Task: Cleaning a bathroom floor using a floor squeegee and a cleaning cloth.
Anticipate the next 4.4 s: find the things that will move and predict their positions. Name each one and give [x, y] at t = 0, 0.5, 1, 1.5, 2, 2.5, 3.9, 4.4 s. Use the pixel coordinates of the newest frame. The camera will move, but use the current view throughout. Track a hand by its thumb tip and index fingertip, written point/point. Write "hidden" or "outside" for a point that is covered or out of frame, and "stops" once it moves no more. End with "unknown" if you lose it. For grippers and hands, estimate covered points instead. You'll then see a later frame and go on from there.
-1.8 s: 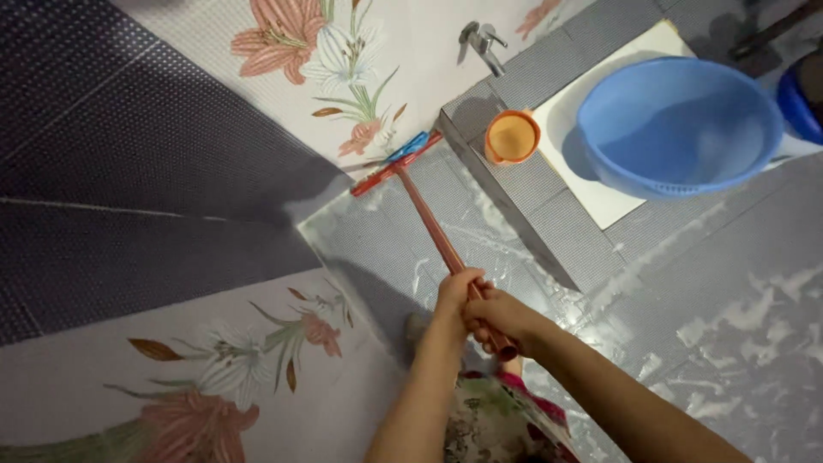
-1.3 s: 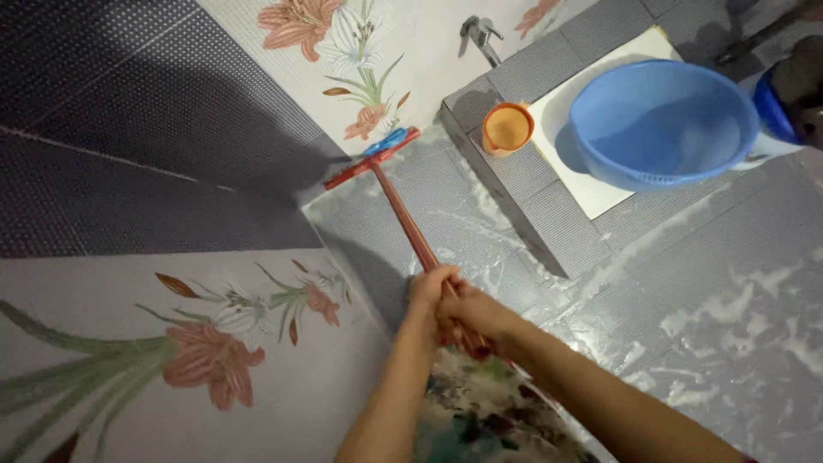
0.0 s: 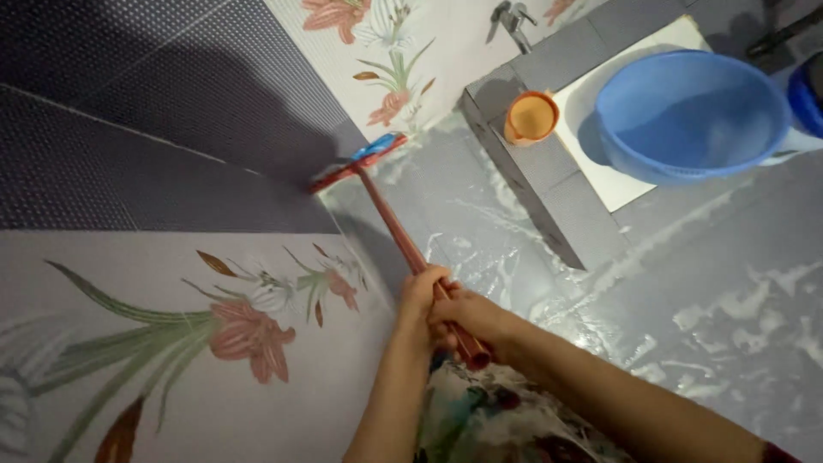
red long-handled floor squeegee: [395, 229] [383, 229] [390, 224] [402, 219] [421, 204] [462, 176] [442, 186] [424, 206]
blue cleaning cloth: [375, 147] [377, 168] [375, 153] [386, 142] [420, 146] [458, 106] [431, 101] [421, 146]
left hand: [446, 268]/[447, 280] [425, 262]/[426, 272] [436, 271]/[438, 281] [450, 257]/[452, 269] [462, 238]/[462, 246] [494, 218]/[497, 228] [475, 232]/[477, 242] [455, 235]/[455, 243]
right hand: [435, 316]/[442, 323] [404, 301]/[407, 300] [427, 310]/[428, 314] [437, 299]/[440, 309] [436, 258]/[442, 261] [488, 250]/[494, 256] [468, 281]/[468, 275] [444, 253]/[449, 264]

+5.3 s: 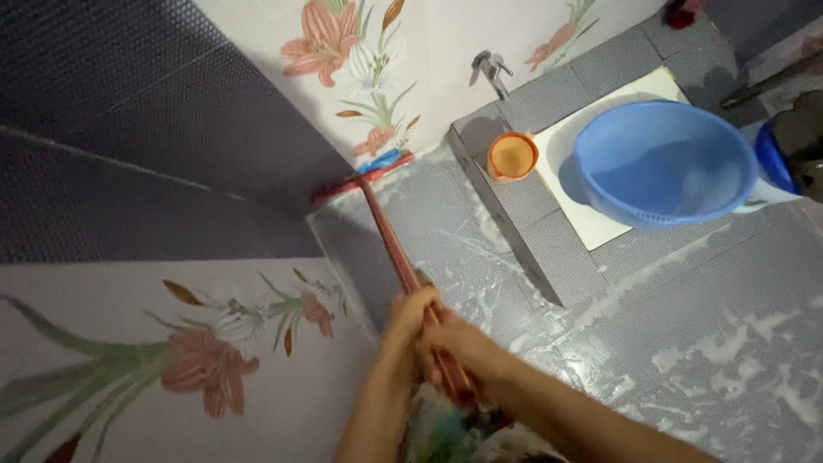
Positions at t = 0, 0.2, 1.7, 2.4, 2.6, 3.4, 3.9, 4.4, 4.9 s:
red long-handled floor squeegee: [392, 246] [393, 240] [370, 255] [370, 277] [378, 244] [414, 277] [417, 250] [373, 254] [363, 246]
blue cleaning cloth: [378, 162] [383, 169] [355, 177] [341, 177] [367, 182] [356, 209] [353, 198] [317, 209] [318, 214]
left hand: [438, 298]/[443, 308] [437, 289]/[438, 302] [415, 306]/[417, 315] [422, 326]/[426, 339] [415, 275]/[417, 283] [460, 333]/[460, 338] [451, 291]/[451, 299] [408, 285]/[412, 294] [399, 272]/[402, 281]
right hand: [424, 343]/[424, 335] [420, 325]/[426, 327] [399, 347]/[399, 341] [408, 401]/[416, 408] [396, 303]/[404, 308] [450, 389]/[455, 397] [433, 324]/[434, 326] [393, 326]/[396, 329] [376, 300]/[381, 299]

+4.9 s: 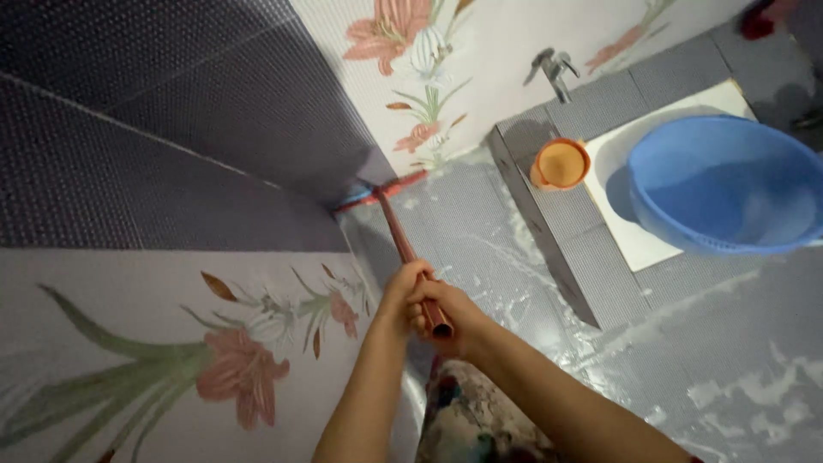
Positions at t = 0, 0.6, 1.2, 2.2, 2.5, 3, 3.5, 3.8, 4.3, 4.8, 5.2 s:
red long-handled floor squeegee: [399, 235] [393, 251] [395, 235] [431, 205] [427, 193] [447, 187] [496, 196] [468, 173] [550, 266] [521, 263] [486, 273]
blue cleaning cloth: [355, 198] [343, 188] [327, 181] [371, 165] [373, 176] [390, 156] [415, 133] [416, 145] [417, 173] [421, 211] [395, 213]
left hand: [431, 264]/[433, 274] [430, 293]/[433, 306] [436, 266]/[444, 284] [465, 240]/[468, 251] [459, 214]/[449, 230] [482, 220]/[475, 232] [540, 244]/[548, 264] [496, 211]/[495, 225] [459, 274]/[460, 279] [486, 376]/[487, 374] [453, 441]/[453, 433]
right hand: [411, 293]/[416, 292] [417, 354]/[419, 356] [423, 324]/[429, 329] [451, 266]/[461, 272] [456, 242]/[459, 248] [472, 241]/[482, 246] [545, 295]/[542, 298] [491, 220]/[498, 230] [634, 373]/[629, 364] [620, 363]/[609, 312] [562, 344]/[554, 316]

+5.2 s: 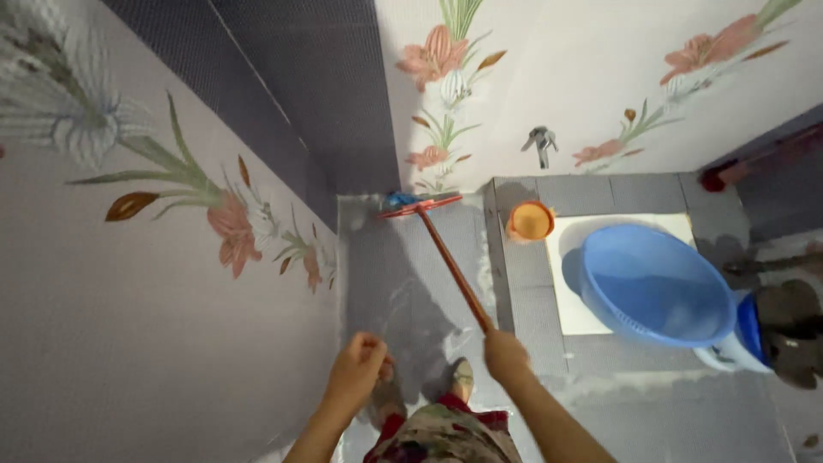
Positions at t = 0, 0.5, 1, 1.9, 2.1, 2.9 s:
red long-handled floor squeegee: [453, 266] [460, 265] [446, 259] [435, 239] [441, 247] [400, 287]
blue cleaning cloth: [401, 202] [420, 203] [357, 217] [360, 219] [360, 219] [350, 226]
left hand: [383, 347]/[384, 349] [343, 364]/[346, 364] [350, 354]/[352, 351] [423, 440]/[420, 440] outside outside
right hand: [491, 341]/[492, 319] [480, 330]/[490, 310] [519, 318]/[520, 294] [536, 312]/[542, 309] [560, 334]/[563, 325] [408, 347]/[415, 358]

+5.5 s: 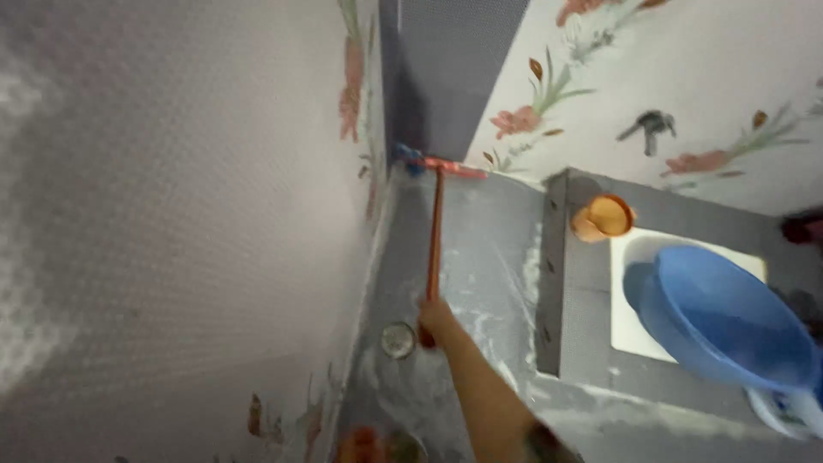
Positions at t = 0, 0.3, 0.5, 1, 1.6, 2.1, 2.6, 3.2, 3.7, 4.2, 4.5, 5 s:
red long-handled floor squeegee: [436, 237] [423, 220] [449, 230] [446, 196] [435, 199] [430, 185] [439, 199] [434, 225] [438, 191] [451, 275] [449, 364] [448, 273]
blue cleaning cloth: [410, 159] [399, 146] [423, 170] [421, 163] [414, 168] [407, 146] [414, 164] [402, 181] [415, 161] [411, 200] [398, 278] [410, 204]
right hand: [424, 284]/[419, 305] [419, 294]/[422, 306] [431, 289]/[433, 300] [430, 243]/[421, 253] [430, 273]/[413, 270] [444, 235]/[436, 245] [428, 224]/[429, 226] [427, 243]/[447, 226] [433, 220]/[437, 224] [448, 307]/[454, 310] [448, 401]/[451, 393] [446, 310]/[449, 295]

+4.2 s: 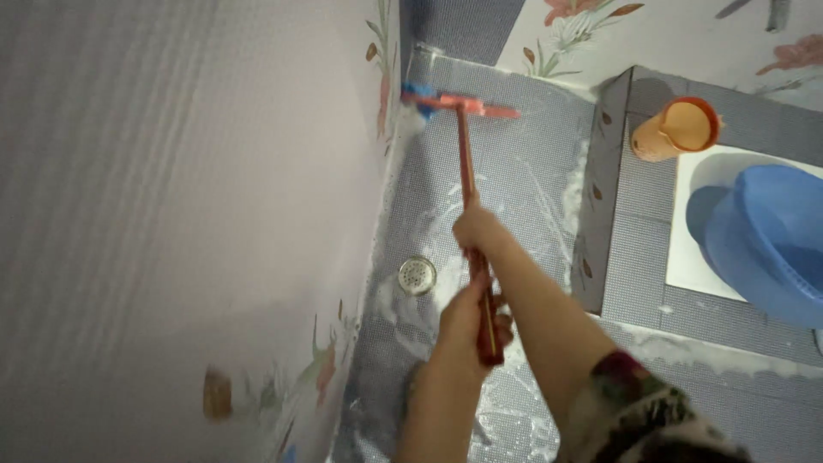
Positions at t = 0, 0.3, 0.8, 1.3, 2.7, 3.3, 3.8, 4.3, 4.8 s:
red long-handled floor squeegee: [469, 193] [464, 300] [465, 191] [470, 121] [571, 163] [546, 350] [566, 317] [581, 162] [619, 247]
blue cleaning cloth: [419, 100] [406, 207] [420, 104] [427, 21] [531, 61] [499, 213] [524, 195] [545, 69] [567, 136]
left hand: [477, 262]/[497, 282] [489, 404]/[509, 418] [479, 263]/[492, 274] [483, 175]/[497, 191] [597, 227]/[604, 248] outside [604, 438]/outside [603, 224]/[610, 251] [641, 340]/[677, 373]
right hand: [463, 234]/[469, 237] [461, 339]/[465, 329] [460, 237]/[464, 221] [466, 177]/[477, 155] [551, 214]/[561, 201] [541, 413]/[545, 387] [544, 366]/[546, 346] [553, 210]/[566, 185] [602, 284]/[614, 243]

